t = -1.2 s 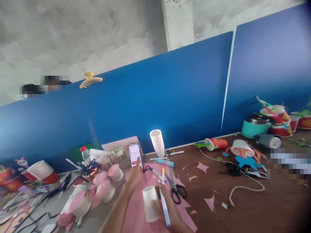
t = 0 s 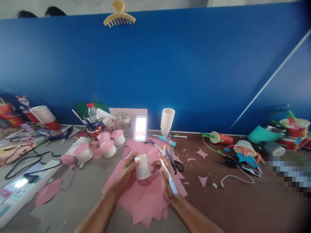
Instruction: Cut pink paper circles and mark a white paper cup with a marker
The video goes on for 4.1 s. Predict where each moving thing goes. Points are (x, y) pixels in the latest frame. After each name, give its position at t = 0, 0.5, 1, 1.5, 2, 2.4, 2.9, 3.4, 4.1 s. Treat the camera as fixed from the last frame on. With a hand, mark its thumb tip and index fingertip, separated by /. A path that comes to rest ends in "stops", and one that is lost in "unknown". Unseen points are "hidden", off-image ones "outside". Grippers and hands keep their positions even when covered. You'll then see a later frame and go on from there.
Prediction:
white and blue marker: (169, 177) (166, 184) (165, 185) (166, 183) (166, 183) (166, 183) (162, 181) (163, 186) (161, 192)
right hand: (162, 165)/(153, 156) (159, 173)/(147, 174) (156, 176)/(147, 175) (156, 173)/(148, 177) (154, 172)/(149, 175) (152, 173)/(148, 176) (153, 171)/(150, 162) (154, 177)/(147, 167) (150, 178)/(146, 171)

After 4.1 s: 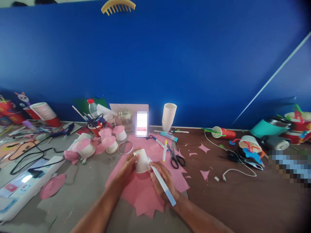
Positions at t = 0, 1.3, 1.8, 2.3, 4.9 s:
white and blue marker: (163, 185) (164, 170) (165, 170) (164, 169) (166, 167)
right hand: (152, 173)/(148, 165) (153, 168)/(149, 173) (154, 167)/(150, 169) (153, 167)/(149, 171) (156, 164)/(153, 170)

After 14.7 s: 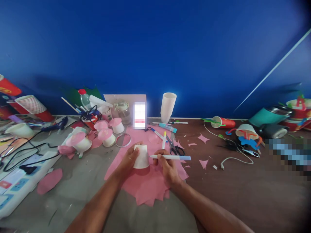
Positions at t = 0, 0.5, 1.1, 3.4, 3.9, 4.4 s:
white and blue marker: (170, 157) (170, 157) (170, 157) (171, 163) (167, 169) (165, 164)
right hand: (156, 153)/(154, 157) (157, 152)/(154, 157) (156, 152)/(155, 158) (160, 152)/(153, 149) (155, 158)/(148, 153) (153, 159)/(149, 164)

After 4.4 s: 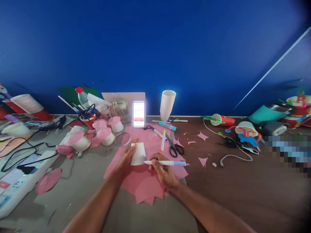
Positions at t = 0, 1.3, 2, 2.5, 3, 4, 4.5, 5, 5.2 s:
right hand: (152, 158)/(149, 163) (153, 156)/(150, 163) (155, 151)/(153, 157) (154, 152)/(152, 158) (151, 155)/(150, 161) stops

